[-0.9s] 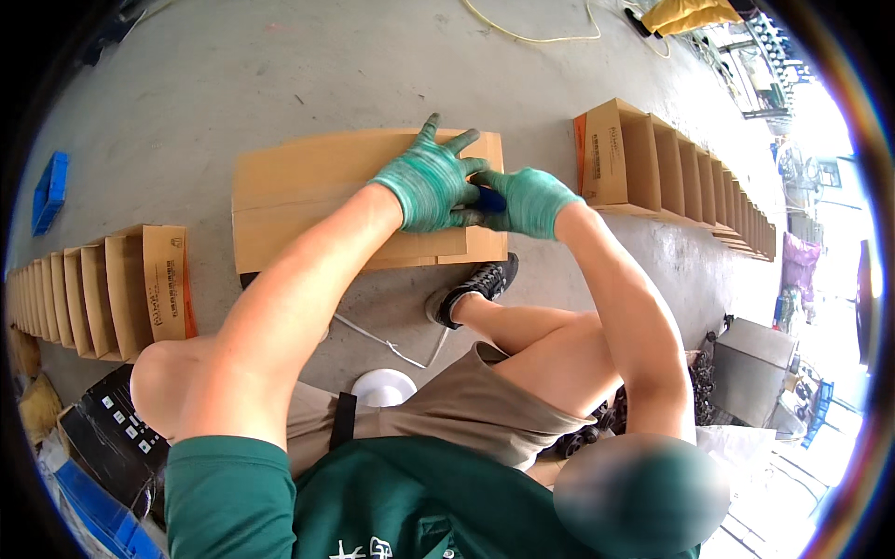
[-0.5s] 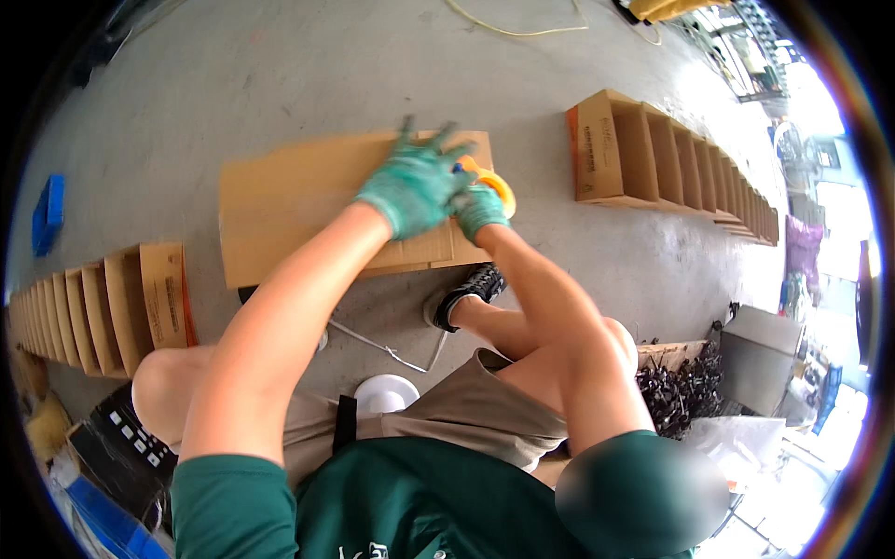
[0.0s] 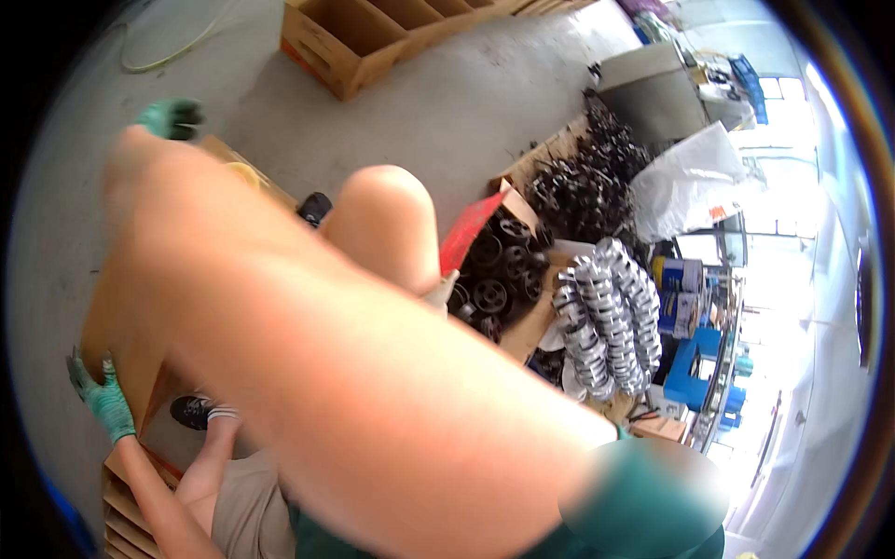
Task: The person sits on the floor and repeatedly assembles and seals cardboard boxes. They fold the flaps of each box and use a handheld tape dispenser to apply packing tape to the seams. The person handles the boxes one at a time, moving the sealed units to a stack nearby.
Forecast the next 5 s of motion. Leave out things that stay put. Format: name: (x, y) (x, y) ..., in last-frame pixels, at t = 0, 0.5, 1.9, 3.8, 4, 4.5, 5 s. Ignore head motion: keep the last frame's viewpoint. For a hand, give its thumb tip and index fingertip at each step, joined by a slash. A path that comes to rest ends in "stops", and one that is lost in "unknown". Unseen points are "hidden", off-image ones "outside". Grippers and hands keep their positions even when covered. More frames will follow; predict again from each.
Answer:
taped brown cardboard box: (129, 314) (152, 306) (275, 69) stops
brown cardboard box with orange stripe: hidden hidden (180, 274) (112, 353) (107, 348) (127, 332) (133, 338)
left hand: (99, 353)/(74, 345) (100, 373)/(87, 386) (112, 366)/(114, 358) (111, 440)/(98, 439) (115, 423)/(94, 425) (122, 419)/(95, 400) (111, 387)/(81, 393)
right hand: (192, 206)/(185, 198) (168, 246)/(173, 233) (285, 126)/(285, 120) (138, 236)/(102, 234) (129, 251)/(108, 260) (159, 262)/(143, 250) (137, 236)/(131, 220)

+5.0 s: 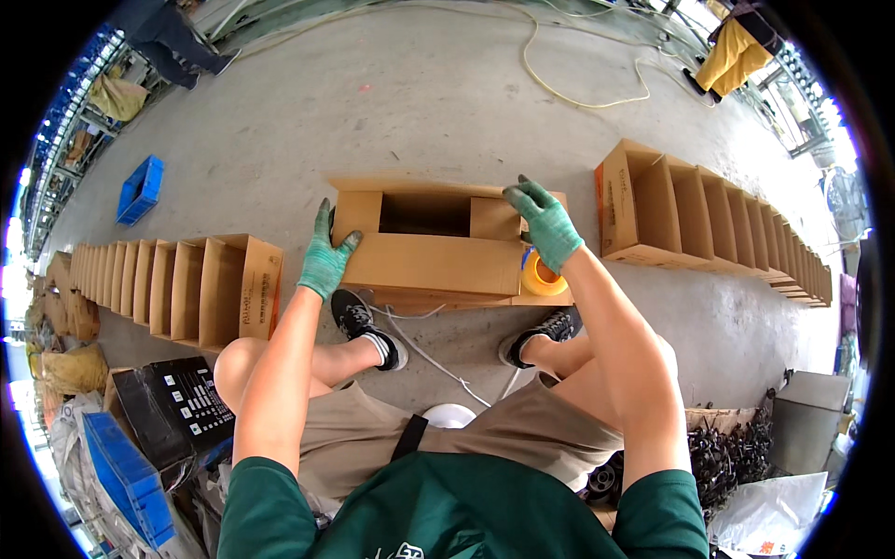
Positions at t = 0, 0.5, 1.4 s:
brown cardboard box with orange stripe: (427, 240) (441, 239) (445, 236)
left hand: (362, 232)/(333, 197) (356, 221)/(348, 196) (356, 223)/(351, 196)
right hand: (514, 207)/(513, 190) (509, 224)/(509, 200) (543, 225)/(542, 216)

